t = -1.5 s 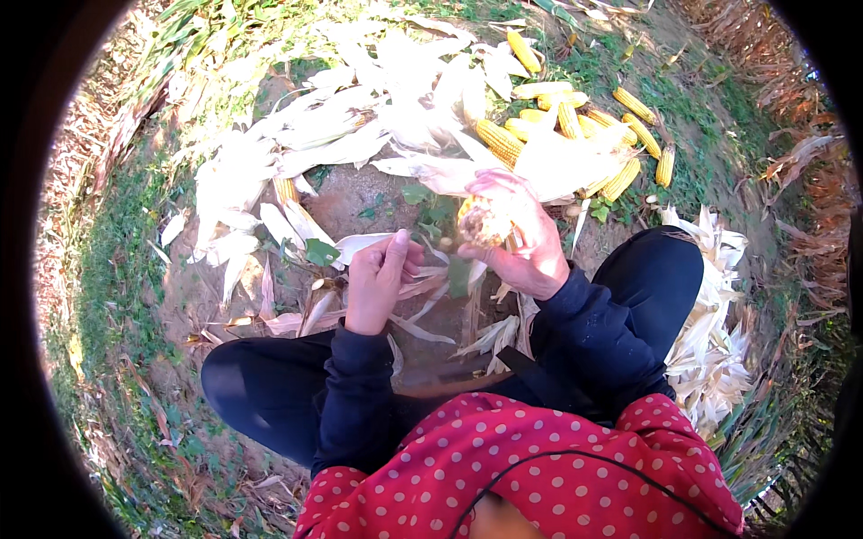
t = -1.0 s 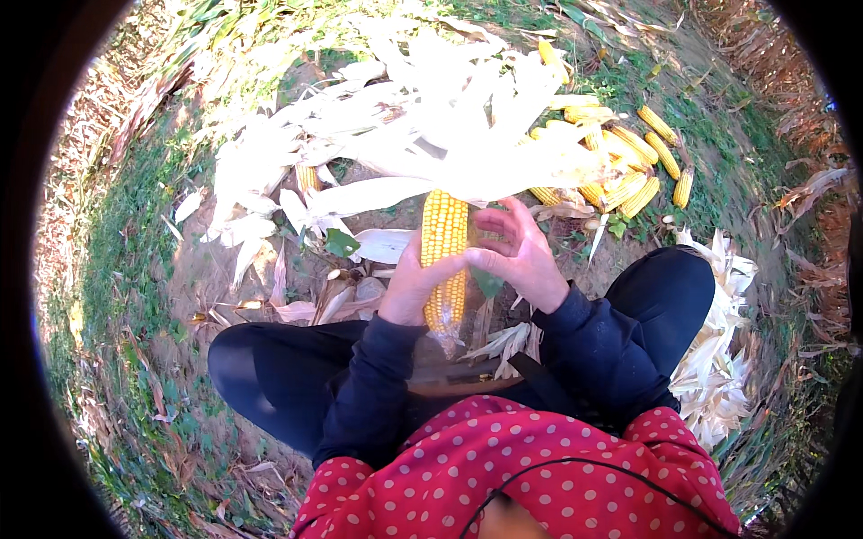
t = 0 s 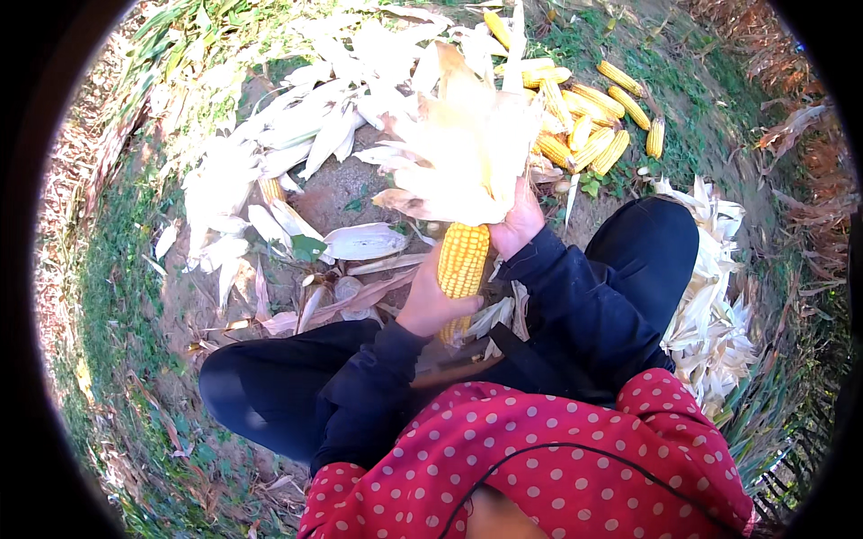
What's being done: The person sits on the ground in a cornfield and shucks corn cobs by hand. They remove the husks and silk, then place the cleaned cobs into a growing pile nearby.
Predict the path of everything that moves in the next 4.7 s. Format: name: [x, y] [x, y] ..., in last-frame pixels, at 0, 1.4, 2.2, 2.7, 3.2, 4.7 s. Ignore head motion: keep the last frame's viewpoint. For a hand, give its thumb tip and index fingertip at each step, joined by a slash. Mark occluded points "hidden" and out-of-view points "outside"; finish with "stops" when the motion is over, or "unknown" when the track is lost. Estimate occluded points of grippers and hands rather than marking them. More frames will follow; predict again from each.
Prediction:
yellow corn cob: [461, 269] [522, 151] hidden hidden hidden hidden
yellow corn cob: [295, 224] [295, 224] [300, 241] [290, 201] [503, 175] [508, 174]
left hand: [477, 294]/[466, 247] [446, 227]/[431, 194] [301, 256]/[298, 267] [285, 192]/[295, 198] [445, 188]/[462, 227] [413, 243]/[427, 263]
right hand: [502, 167]/[474, 157] [526, 146]/[515, 142] [466, 181]/[458, 177] [464, 184]/[459, 174] [446, 210]/[458, 143] [514, 149]/[489, 161]

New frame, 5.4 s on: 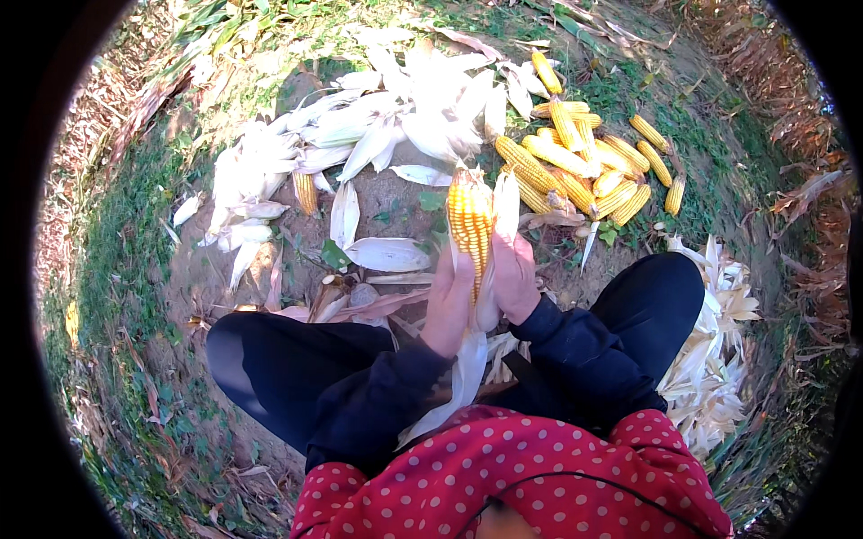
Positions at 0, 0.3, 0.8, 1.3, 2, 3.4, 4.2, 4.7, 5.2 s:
yellow corn cob: [471, 232] [471, 238] [461, 254] [450, 265] [480, 252] [470, 272] [498, 279] [514, 278] [485, 265]
bunch of pale corn husks: [485, 290] [485, 296] [482, 307] [478, 310] [485, 239] [484, 145] [564, 148] [584, 145] [801, 283]
left hand: [458, 255]/[476, 239] [446, 256]/[468, 240] [441, 262]/[463, 249] [445, 272]/[471, 265] [463, 248]/[467, 247] [482, 305]/[475, 277] [490, 336]/[500, 286] [510, 342]/[515, 310] [509, 304]/[505, 281]
right hand: [498, 227]/[472, 222] [501, 232]/[479, 228] [487, 231]/[468, 229] [467, 238]/[445, 242] [493, 243]/[481, 227] [526, 203]/[552, 175] [540, 198]/[517, 193] [556, 188]/[547, 197] [798, 291]/[786, 234]

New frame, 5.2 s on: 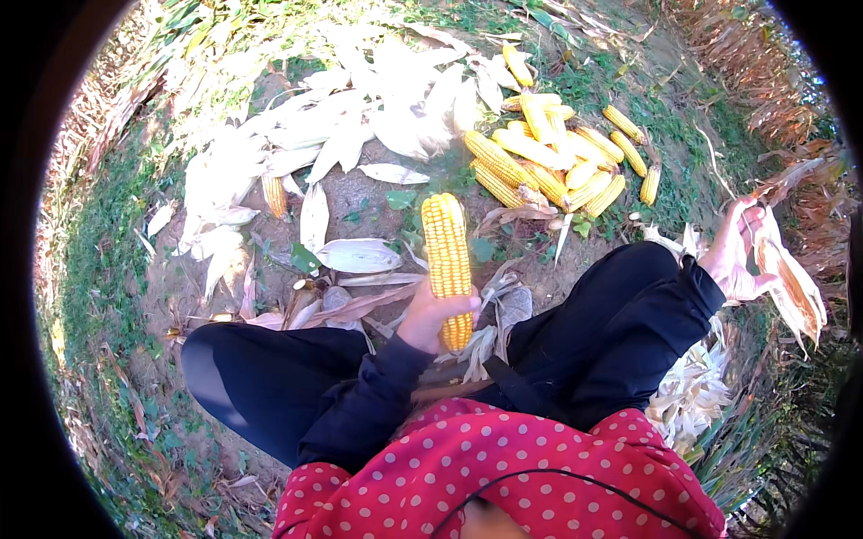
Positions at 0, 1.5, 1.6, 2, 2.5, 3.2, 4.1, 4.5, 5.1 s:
yellow corn cob: [274, 194] [272, 202] [275, 199] [273, 200] [352, 180] [459, 226] [428, 281] [416, 292] [450, 283]
bunch of pale corn husks: hidden hidden hidden hidden hidden [472, 183] [424, 212] [419, 235] [504, 130]
left hand: [478, 304]/[473, 280] [287, 216]/[282, 221] [289, 216]/[284, 221] [295, 207]/[291, 217] [352, 204]/[369, 193] [412, 310]/[414, 297] [434, 293]/[427, 272] [423, 276]/[425, 262] [466, 319]/[463, 282]
right hand: [780, 277]/[765, 221] [472, 174]/[462, 173] [473, 174]/[463, 173] [467, 180]/[457, 177] [447, 198]/[446, 184] [448, 203]/[442, 182] [470, 191]/[451, 173] [461, 216]/[448, 164] [476, 164]/[462, 181]

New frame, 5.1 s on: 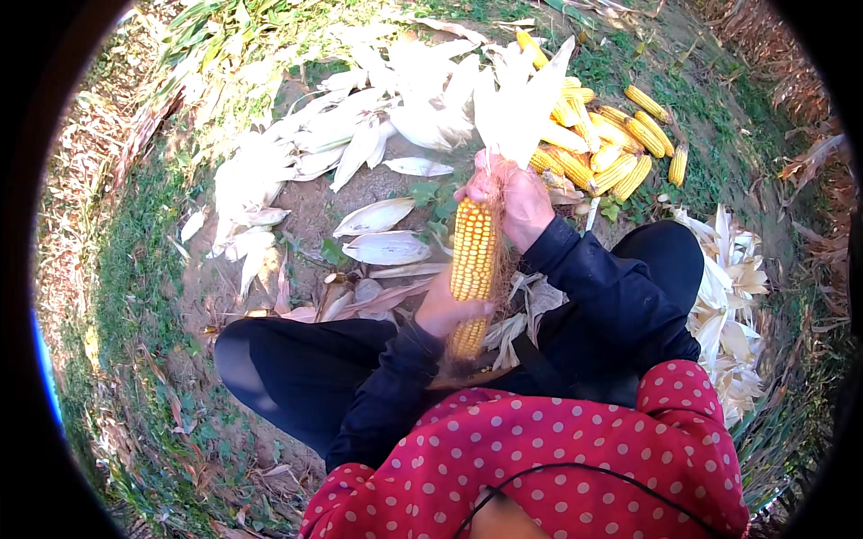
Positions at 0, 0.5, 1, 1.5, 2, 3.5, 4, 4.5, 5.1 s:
yellow corn cob: [471, 269] [479, 258] [469, 275] [400, 252] [544, 209] [596, 97] stops
ear of corn with pale husk: [418, 128] [418, 128] [418, 128] [418, 128] [418, 128] [421, 137] [383, 155] [415, 204] [404, 261]
bunch of pale corn husks: [516, 115] [515, 92] [549, 94] hidden hidden hidden hidden hidden hidden
left hand: [489, 305]/[487, 268] [509, 292]/[497, 259] [465, 321]/[500, 293] [412, 275]/[434, 253] [506, 279]/[514, 283] [419, 139]/[423, 128] [391, 146]/[376, 143] [393, 189]/[400, 170] [355, 235]/[376, 218]
right hand: [491, 150]/[479, 168] [496, 140]/[486, 145] [542, 113]/[544, 129] [467, 282]/[436, 250] [570, 159]/[557, 163] [531, 196]/[527, 180] [507, 180]/[505, 158] [438, 268]/[425, 221] [431, 311]/[423, 263]

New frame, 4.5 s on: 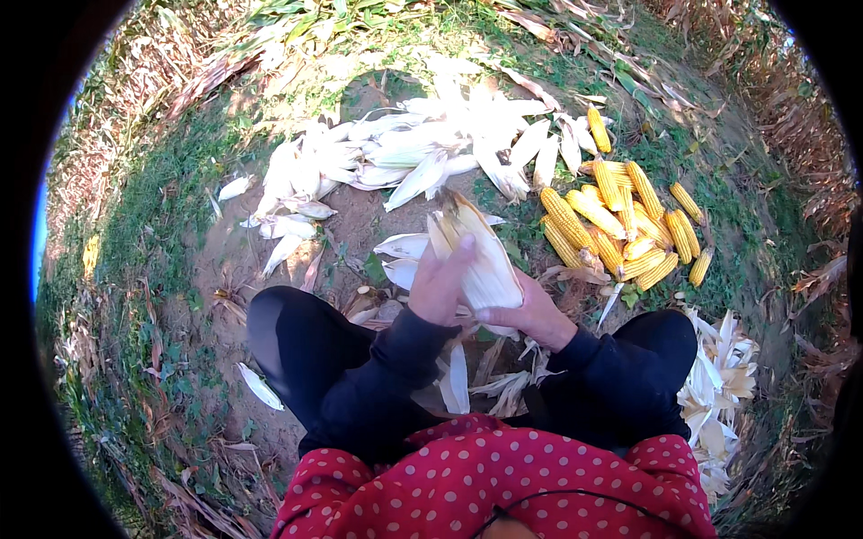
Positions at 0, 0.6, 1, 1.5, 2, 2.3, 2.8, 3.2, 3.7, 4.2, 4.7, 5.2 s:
ear of corn with pale husk: [479, 256] [452, 301] [453, 302] [459, 307] [428, 297] [453, 284] [553, 261] [475, 291] [451, 313] [444, 329] [481, 326] [465, 296]
left hand: [465, 238]/[472, 221] [415, 266]/[437, 256] [406, 271]/[422, 261] [408, 277]/[418, 269] [408, 261]/[413, 269] [403, 266]/[404, 278] [493, 322]/[499, 337] [414, 252]/[448, 248] [408, 257]/[418, 270] [440, 270]/[441, 279] [427, 275]/[422, 284] [411, 262]/[402, 276]
right hand: [482, 316]/[477, 271] [461, 350]/[462, 307] [454, 349]/[468, 310] [462, 346]/[473, 307] [447, 342]/[461, 297] [457, 305]/[448, 299] [544, 244]/[521, 256] [482, 291]/[461, 292] [453, 359]/[444, 322] [454, 371]/[451, 320] [514, 261]/[504, 259] [457, 313]/[473, 280]

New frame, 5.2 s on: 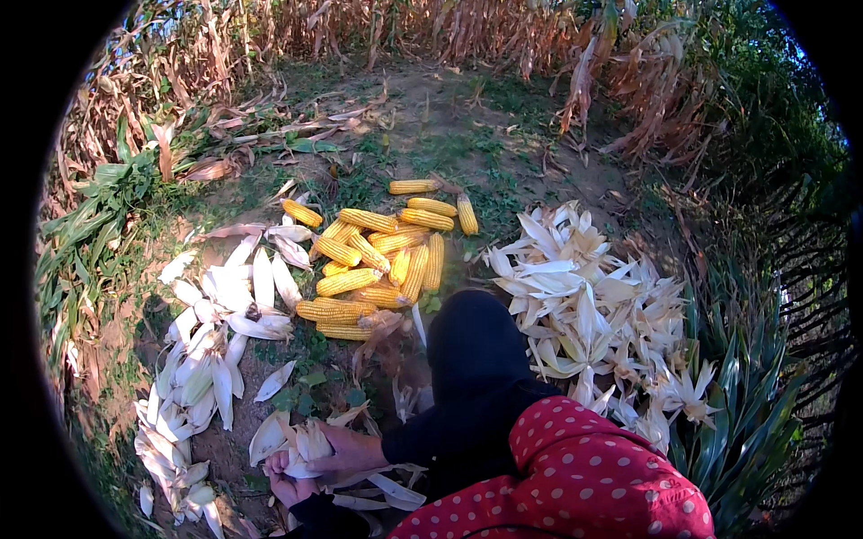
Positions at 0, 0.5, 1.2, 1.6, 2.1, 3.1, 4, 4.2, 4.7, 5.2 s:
ear of corn with pale husk: [307, 449] [324, 347] [310, 417] [312, 418] [310, 417] [300, 417] [290, 435] [275, 457] [288, 438] [316, 435]
left hand: [264, 457]/[270, 471] [284, 451]/[294, 453] [348, 437]/[333, 421] [354, 435]/[315, 423] [348, 437]/[301, 423] [342, 433]/[305, 424] [282, 443]/[309, 423] [271, 446]/[283, 436] [313, 442]/[300, 430] [351, 448]/[330, 423]
right hand: [313, 467]/[303, 432] [307, 319]/[306, 323] [287, 401]/[281, 395] [301, 387]/[298, 382] [302, 392]/[299, 381] [293, 394]/[295, 380] [307, 451]/[319, 444] [351, 486]/[356, 474] [301, 401]/[291, 390] [302, 409]/[299, 409]

